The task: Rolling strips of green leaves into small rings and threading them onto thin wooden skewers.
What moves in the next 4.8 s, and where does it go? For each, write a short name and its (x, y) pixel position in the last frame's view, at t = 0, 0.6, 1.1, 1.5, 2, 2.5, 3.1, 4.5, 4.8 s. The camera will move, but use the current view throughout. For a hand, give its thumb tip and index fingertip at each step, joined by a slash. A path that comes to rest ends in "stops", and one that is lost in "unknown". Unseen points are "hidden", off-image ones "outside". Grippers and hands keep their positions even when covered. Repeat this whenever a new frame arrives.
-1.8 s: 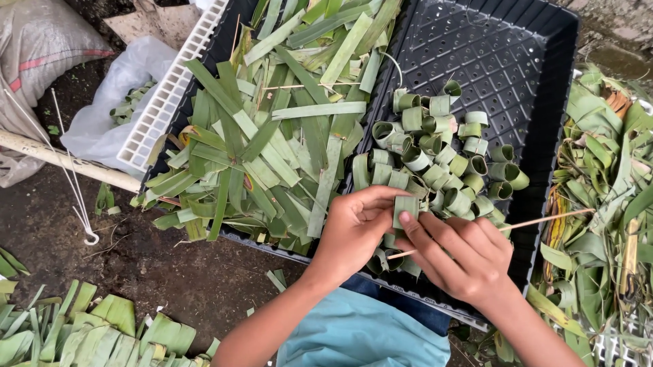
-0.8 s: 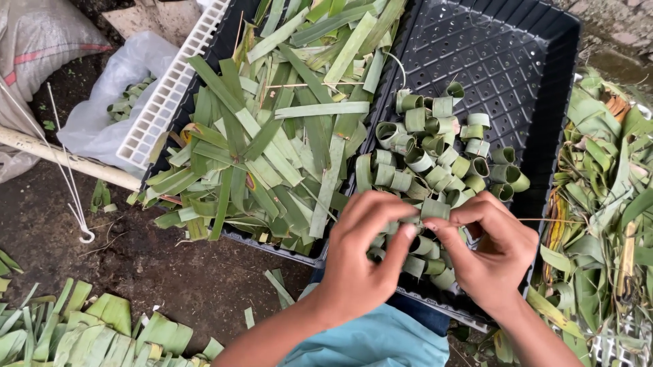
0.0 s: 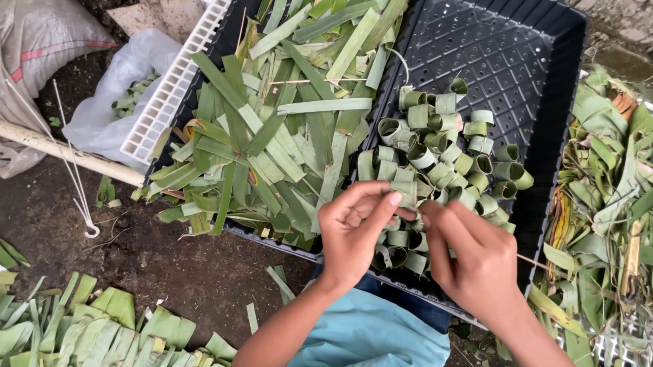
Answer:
thin wooden skewer: (510, 254) (512, 264) (506, 271) (492, 255) (493, 273) (487, 254) (499, 244) (526, 265) (547, 221)
rolled green leaf ring: (404, 195) (401, 194) (398, 191) (393, 197) (390, 206) (389, 196) (394, 198) (424, 198) (434, 207)
left hand: (398, 202)/(398, 192) (396, 203)/(394, 196) (394, 201)/(395, 199) (382, 197)/(389, 202) (385, 203)/(386, 212) (387, 209)/(385, 212) (394, 204)/(401, 202) (414, 204)/(415, 205) (429, 214)/(431, 216)
right hand: (435, 214)/(422, 220) (426, 213)/(416, 216) (414, 209)/(407, 216) (410, 210)/(404, 209) (407, 217)/(401, 227) (399, 208)/(398, 216) (407, 216)/(415, 218) (429, 255)/(451, 244) (506, 217)/(480, 217)

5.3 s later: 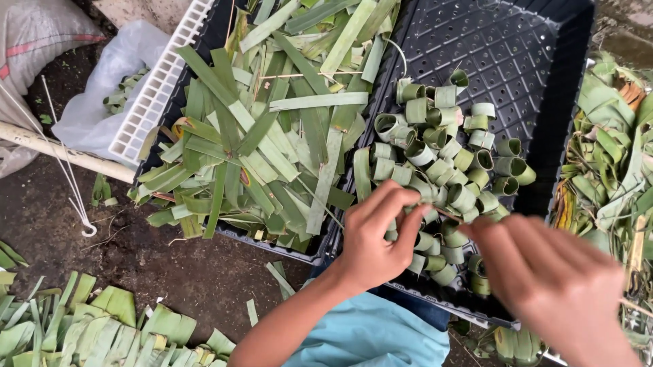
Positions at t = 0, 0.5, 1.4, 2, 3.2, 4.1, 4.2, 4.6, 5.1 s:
thin wooden skewer: (556, 267) (511, 280) (590, 242) (568, 249) (387, 130) (435, 162) (447, 198) (551, 216) (576, 279)
rolled green leaf ring: (419, 199) (425, 194) (405, 195) (426, 175) hidden hidden hidden hidden hidden
pale green leaf strip: (262, 141) (262, 141) (262, 141) (262, 141) (262, 147) (301, 183) (311, 187) (418, 217) (464, 234)
left hand: (425, 207)/(420, 214) (429, 207)/(428, 208) (408, 203)/(410, 201) (418, 186)/(420, 180) (243, 195)/(254, 182) (302, 185)/(296, 201) (312, 184)/(307, 199) (417, 219)/(410, 229) (454, 214)/(460, 222)
right hand: (471, 225)/(485, 240) (447, 229)/(445, 231) (605, 190)/(578, 195) (505, 207)/(496, 200) (303, 181)/(289, 173) (318, 248)/(297, 251) (342, 208)/(336, 217) (443, 193)/(464, 154) (476, 230)/(470, 221)

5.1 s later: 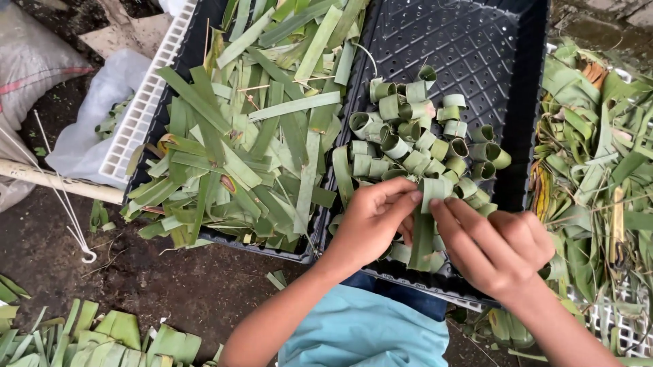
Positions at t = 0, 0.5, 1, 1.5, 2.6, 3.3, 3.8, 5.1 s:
thin wooden skewer: (531, 243) (549, 227) (510, 229) (496, 223) (502, 194) (503, 218) (477, 220) (481, 217)
pale green leaf strip: (428, 214) (427, 213) (415, 224) (416, 219) (430, 210) (394, 185) (379, 187) (394, 194)
left hand: (422, 198)/(429, 205) (422, 213)/(427, 204) (413, 215)/(421, 219) (411, 213)/(417, 202) (416, 229)/(421, 210) (385, 196)/(385, 189) (373, 196)/(372, 189) (386, 196)/(389, 198)
right hand: (439, 209)/(434, 202) (438, 205)/(447, 182) (428, 216)/(437, 207) (408, 248)/(421, 221) (425, 225)/(429, 235) (423, 251)/(434, 221) (420, 207)/(408, 222) (414, 207)/(408, 214)

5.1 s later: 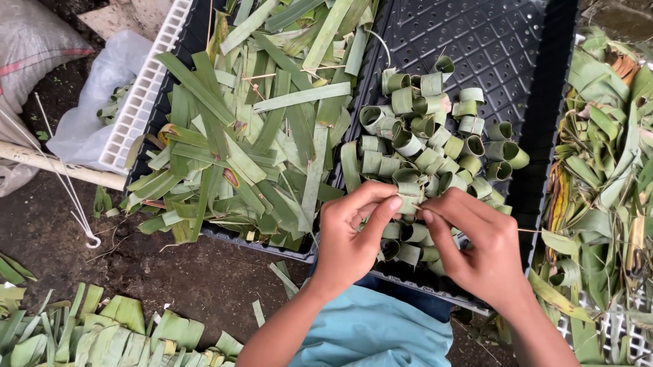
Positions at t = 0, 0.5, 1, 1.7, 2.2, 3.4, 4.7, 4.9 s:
thin wooden skewer: (500, 226) (497, 243) (482, 268) (486, 233) (496, 203) (553, 155) (472, 108) (489, 89)
pale green leaf strip: (407, 200) (406, 212) (397, 217) (400, 197) (396, 203) (422, 192) hidden hidden
wide green leaf strip with a hole: hidden hidden hidden hidden hidden hidden (311, 136) (349, 99)
left hand: (397, 201)/(401, 202) (400, 211)/(402, 211) (392, 214)/(390, 216) (394, 206)/(389, 214) (391, 211)/(398, 216) (428, 194)/(428, 189) (295, 155)/(292, 148) (321, 157)/(316, 145)
right hand: (427, 213)/(420, 219) (424, 225)/(413, 238) (427, 234)/(407, 247) (415, 206)/(409, 219) (399, 213)/(415, 221) (472, 140)/(466, 146) (380, 106)/(381, 113) (387, 80)/(383, 73)

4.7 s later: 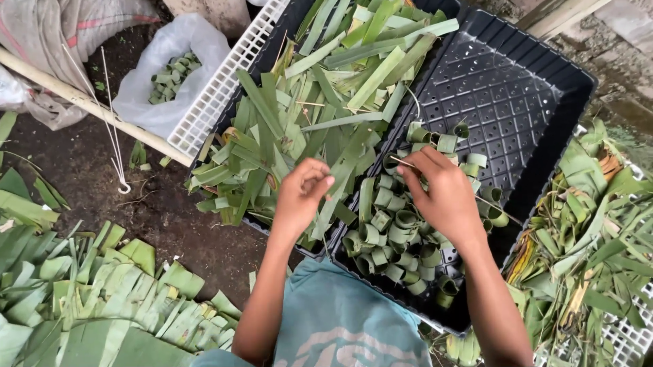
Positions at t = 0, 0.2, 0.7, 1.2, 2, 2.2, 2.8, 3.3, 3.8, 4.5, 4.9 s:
thin wooden skewer: (464, 190) (474, 189) (485, 189) (450, 184) (493, 173) (530, 174) (537, 189) (498, 173) (473, 103) (470, 40) (489, 104)
wide green leaf strip with a hole: (344, 168) (380, 155) (411, 156) (397, 185) (406, 171) (434, 179) (441, 186) (390, 161) hidden hidden hidden
dark green leaf strip: (364, 50) (364, 50) (364, 50) (364, 50) (364, 50) (364, 50) (364, 50) (364, 50) (364, 50) (367, 54) (393, 98)
left hand: (329, 179)/(328, 174) (350, 191)/(348, 181) (405, 178)/(405, 168) (386, 170)/(390, 170) (408, 177)/(403, 174) (438, 178)/(435, 174) (445, 193)/(445, 188) (385, 175)/(383, 155) (311, 127)/(320, 122) (346, 64)/(345, 59) (399, 77)/(401, 76)
right hand: (401, 168)/(401, 173) (410, 159)/(409, 153) (419, 171)/(412, 170) (404, 170)/(402, 173) (422, 151)/(430, 131) (461, 144)/(463, 147) (473, 184)/(463, 180) (425, 149)/(425, 130) (394, 93)/(395, 89) (394, 41)/(398, 42) (413, 101)/(404, 103)

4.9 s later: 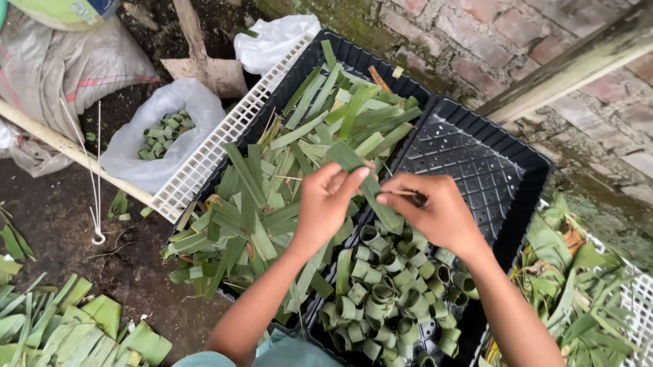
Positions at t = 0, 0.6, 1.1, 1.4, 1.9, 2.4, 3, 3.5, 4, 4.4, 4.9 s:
thin wooden skewer: (449, 202) (523, 266) (534, 288) (505, 288) (502, 294) (485, 286) (502, 288) (498, 289) (498, 289) (493, 288) (490, 282)
dark green leaf strip: (365, 186) (422, 273) (425, 268) (433, 268) (413, 267) (414, 269) (437, 263) (436, 261) (424, 253) (425, 250) (407, 242)
left hand: (369, 171)/(372, 169) (432, 273)/(432, 273) (424, 270)/(427, 270) (426, 263)/(432, 258) (409, 255)/(418, 251) (413, 262)/(423, 246) (415, 256)/(423, 237) (417, 272)/(427, 261) (415, 260)/(413, 250) (420, 265)/(419, 251) (401, 251)/(407, 242)
right hand: (382, 193)/(374, 195) (452, 246)/(446, 247) (432, 265)/(431, 277) (431, 264)/(432, 255) (412, 288)/(418, 264) (397, 301)/(419, 260) (427, 264)/(440, 273) (415, 263)/(433, 271) (419, 267)/(425, 268) (423, 261)/(424, 267) (425, 267)/(417, 263)

